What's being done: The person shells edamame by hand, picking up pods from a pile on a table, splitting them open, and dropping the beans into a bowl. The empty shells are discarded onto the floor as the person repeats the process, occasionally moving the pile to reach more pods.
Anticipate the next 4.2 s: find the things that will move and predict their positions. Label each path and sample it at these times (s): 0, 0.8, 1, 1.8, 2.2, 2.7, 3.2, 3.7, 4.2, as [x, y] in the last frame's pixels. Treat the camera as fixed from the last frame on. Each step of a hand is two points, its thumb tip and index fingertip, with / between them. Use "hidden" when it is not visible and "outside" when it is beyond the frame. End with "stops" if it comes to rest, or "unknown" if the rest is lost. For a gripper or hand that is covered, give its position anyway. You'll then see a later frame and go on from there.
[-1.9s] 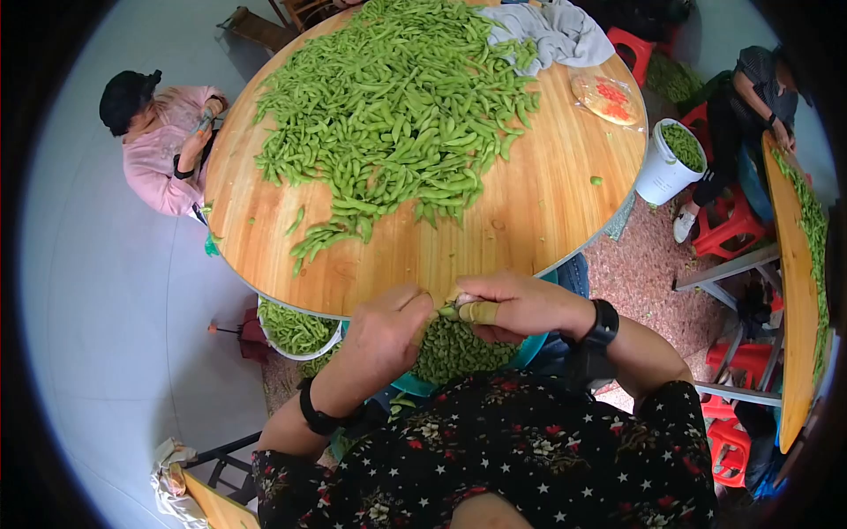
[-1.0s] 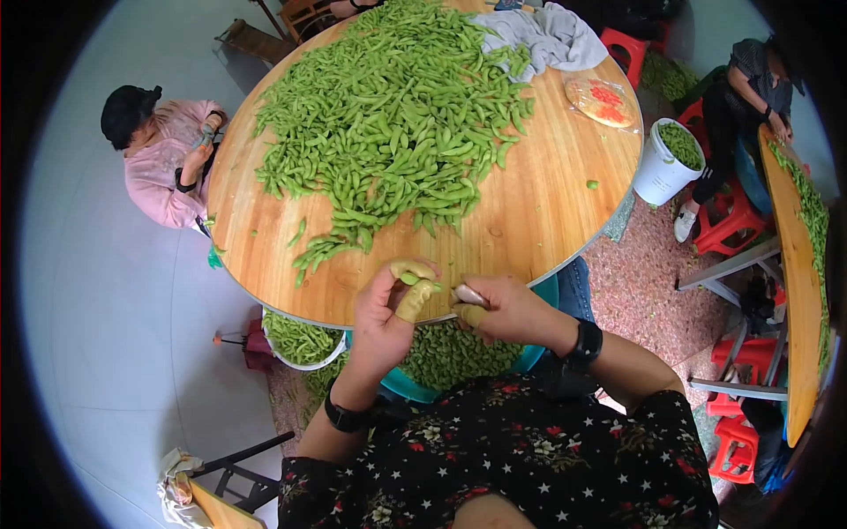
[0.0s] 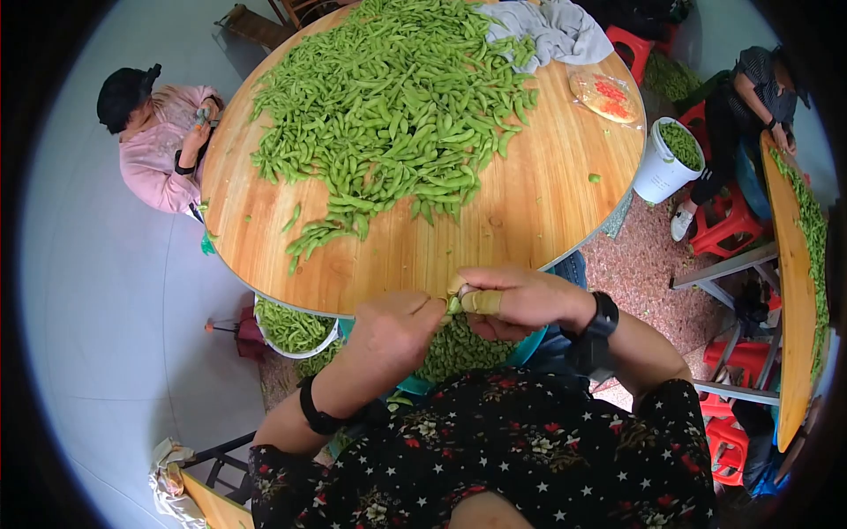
small metal shelling tool: [467, 291] [474, 260] [400, 207] [445, 271] [447, 250] [449, 253] [455, 273] [470, 278] [470, 284]
green edamame pod: hidden hidden hidden hidden [425, 239] [431, 241] [434, 270] [442, 281] [436, 282]
left hand: [421, 323]/[427, 319] [379, 395]/[369, 380] [369, 359]/[360, 338] [354, 217]/[362, 197] [412, 260]/[422, 222] [416, 260]/[426, 222] [434, 280]/[430, 254] [423, 289]/[430, 280] [430, 299]/[418, 303]
right hand: [462, 299]/[467, 305] [470, 268]/[469, 263] [410, 216]/[404, 208] [439, 284]/[438, 283] [441, 259]/[428, 251] [444, 263]/[429, 253] [448, 264]/[438, 277] [450, 293]/[454, 285] [453, 288]/[459, 277]

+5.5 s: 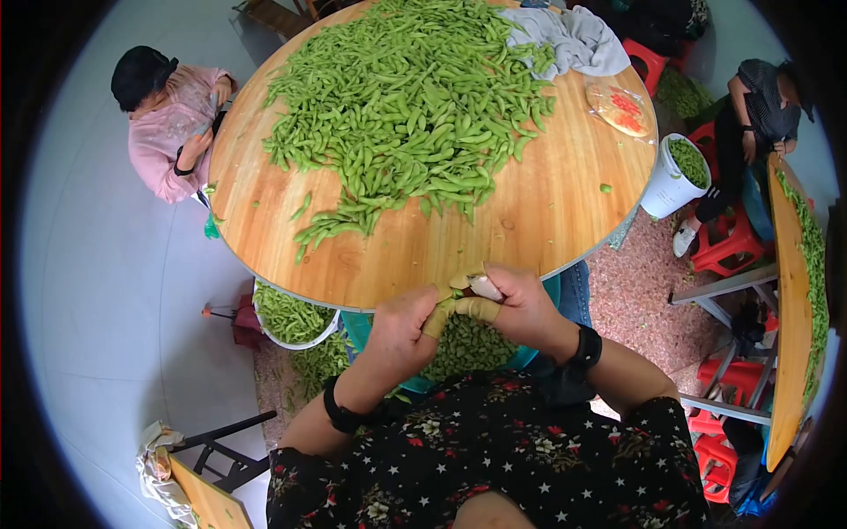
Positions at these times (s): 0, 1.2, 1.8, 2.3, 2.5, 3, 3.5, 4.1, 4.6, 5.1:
small metal shelling tool: [486, 287] [452, 319] [459, 267] [469, 265] [472, 276] [473, 284] [480, 295] [479, 294] [478, 293] [493, 275]
green edamame pod: hidden hidden [438, 256] [449, 253] [450, 261] [453, 280] [456, 295] [444, 304] [462, 289] [461, 297]
left hand: [449, 307]/[449, 299] [358, 212]/[367, 192] [416, 262]/[421, 246] [432, 270]/[445, 239] [437, 283]/[449, 245] [449, 294]/[450, 267] [442, 297]/[452, 291] [441, 302]/[449, 293] [444, 298]/[451, 286] [451, 305]/[455, 298]
right hand: [459, 306]/[462, 290] [449, 327]/[457, 331] [451, 277]/[437, 268] [461, 274]/[450, 269] [465, 284]/[453, 279] [464, 282]/[455, 288] [474, 307]/[468, 297] [475, 321]/[470, 313] [475, 310]/[473, 301] [467, 298]/[472, 289]

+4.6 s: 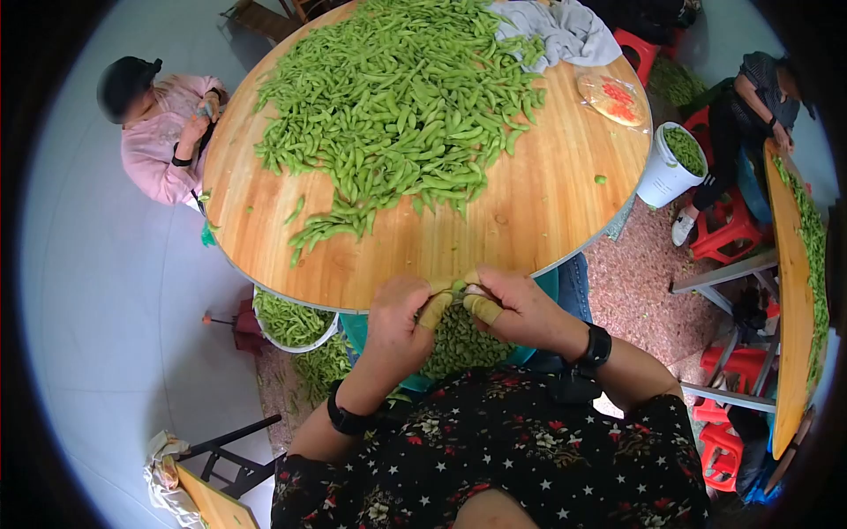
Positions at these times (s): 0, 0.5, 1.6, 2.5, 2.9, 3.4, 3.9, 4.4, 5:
small metal shelling tool: [474, 291] [487, 272] [455, 312] [448, 214] [450, 214] [461, 227] [469, 264] [467, 264] [469, 286]
green edamame pod: hidden hidden hidden [413, 227] [418, 204] [434, 215] [445, 256] [443, 257] [450, 277]
left hand: [439, 297]/[446, 285] [446, 304]/[450, 297] [351, 261]/[360, 239] [420, 238]/[422, 215] [404, 220]/[404, 200] [416, 243]/[433, 192] [433, 273]/[431, 249] [428, 266]/[435, 252] [446, 302]/[444, 282]
right hand: [470, 308]/[469, 299] [462, 296]/[467, 287] [452, 329]/[456, 324] [437, 221]/[429, 220] [443, 222]/[432, 218] [456, 237]/[438, 223] [464, 259]/[446, 258] [456, 276]/[452, 275] [464, 305]/[466, 288]

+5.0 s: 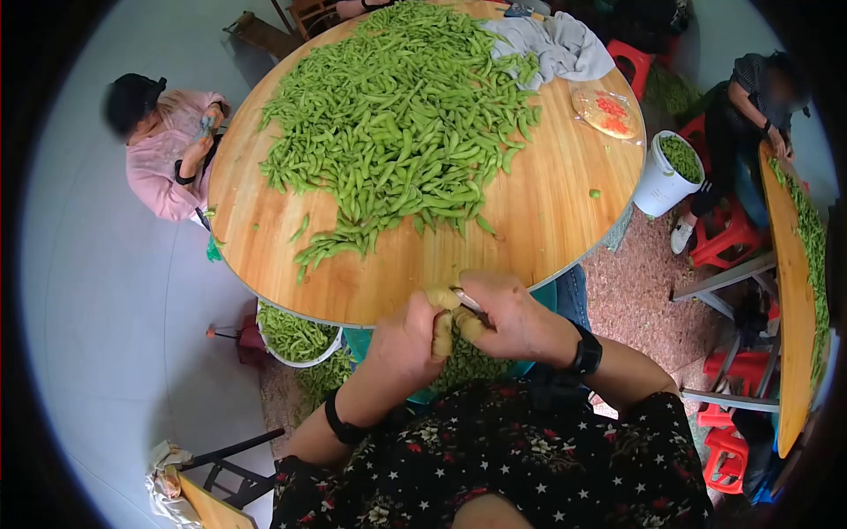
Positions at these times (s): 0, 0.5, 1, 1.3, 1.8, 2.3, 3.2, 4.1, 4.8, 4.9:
small metal shelling tool: [467, 300] [474, 299] [476, 312] [479, 271] [471, 276] [462, 287] [465, 291] [476, 297] [476, 343] [474, 339]
green edamame pod: [449, 292] [456, 309] hidden hidden hidden hidden hidden hidden hidden hidden
green edamame pod: hidden hidden [446, 305] [449, 283] [433, 283] [439, 280] [444, 288] hidden hidden hidden
green edamame pod: hidden hidden [406, 252] [397, 268] [392, 313] [397, 318] [394, 309] [408, 322] hidden hidden
small bunch of edamame pods: [326, 246] [326, 246] [326, 246] [326, 246] [326, 246] [326, 246] [326, 246] [326, 246] [341, 234] [371, 226]
left hand: [445, 316]/[444, 297] [454, 322]/[445, 301] [414, 281]/[397, 236] [413, 292]/[384, 244] [426, 298]/[426, 282] [428, 299]/[434, 266] [428, 301]/[429, 292] [437, 312]/[439, 317] [355, 271]/[309, 220] [377, 245]/[338, 196]
right hand: [463, 319]/[465, 303] [469, 313]/[467, 300] [459, 333]/[467, 337] [456, 286]/[450, 293] [455, 284]/[451, 288] [458, 293]/[449, 294] [461, 301]/[453, 307] [451, 319]/[455, 304] [470, 359]/[466, 353] [467, 354]/[461, 345]

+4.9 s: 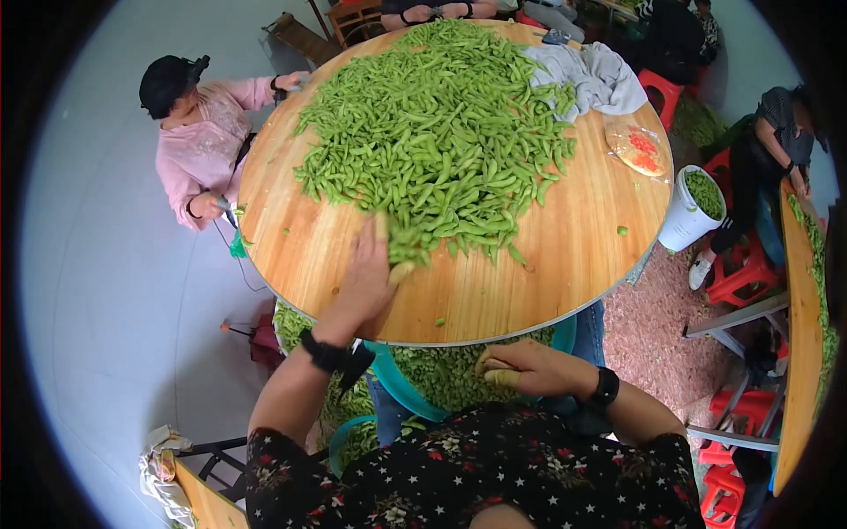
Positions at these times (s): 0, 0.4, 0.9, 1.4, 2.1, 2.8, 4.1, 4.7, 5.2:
small metal shelling tool: [498, 365] [498, 366] [442, 354] [398, 378] [486, 279] [484, 268] [491, 273] [469, 349] [464, 264]
green edamame pod: hidden hidden [378, 250] [253, 315] [459, 265] [469, 254] [463, 300] hidden hidden
left hand: [409, 265]/[374, 213] [421, 205]/[416, 193] [383, 272]/[370, 253] [261, 330]/[248, 311] [446, 290]/[455, 253] [453, 265]/[466, 247] [450, 318]/[453, 310] [380, 227]/[397, 204] [435, 267]/[439, 250]
right hand: [489, 379]/[484, 370] [496, 376]/[496, 371] [443, 368]/[442, 354] [393, 409]/[409, 410] [483, 292]/[471, 283] [487, 261]/[474, 257] [470, 295]/[471, 283] [465, 359]/[462, 359] [464, 271]/[453, 272]

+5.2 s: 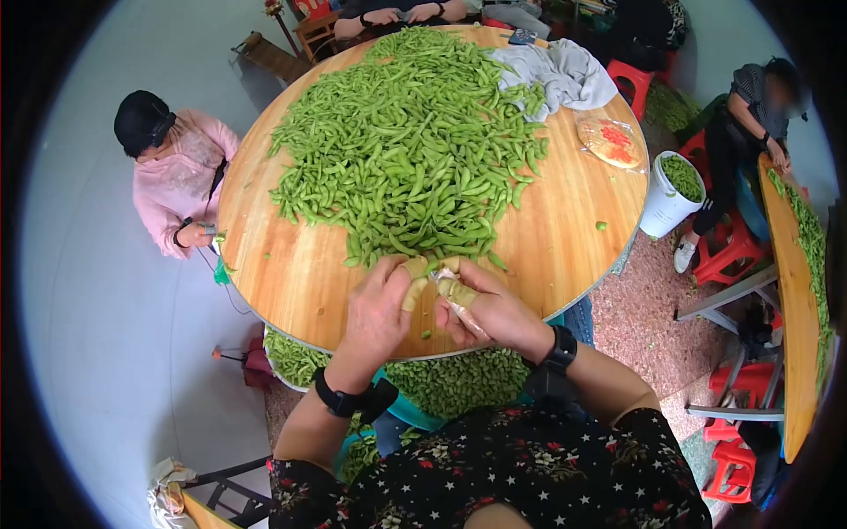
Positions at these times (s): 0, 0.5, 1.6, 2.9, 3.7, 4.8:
small metal shelling tool: [443, 276] [452, 283] [470, 319] [459, 336] [452, 303] [457, 320]
green edamame pod: [430, 266] [435, 271] [446, 331] hidden hidden hidden
green edamame pod: hidden [377, 288] [377, 288] [393, 291] [431, 292] [441, 310]
left hand: [415, 282]/[417, 265] [420, 292]/[430, 260] [436, 339]/[441, 333] [396, 299]/[398, 281] [422, 313]/[425, 279] [432, 322]/[434, 314]
right hand: [444, 283]/[433, 285] [446, 289]/[436, 283] [454, 335]/[456, 319] [445, 343]/[449, 335] [450, 306]/[438, 303] [453, 316]/[446, 323]

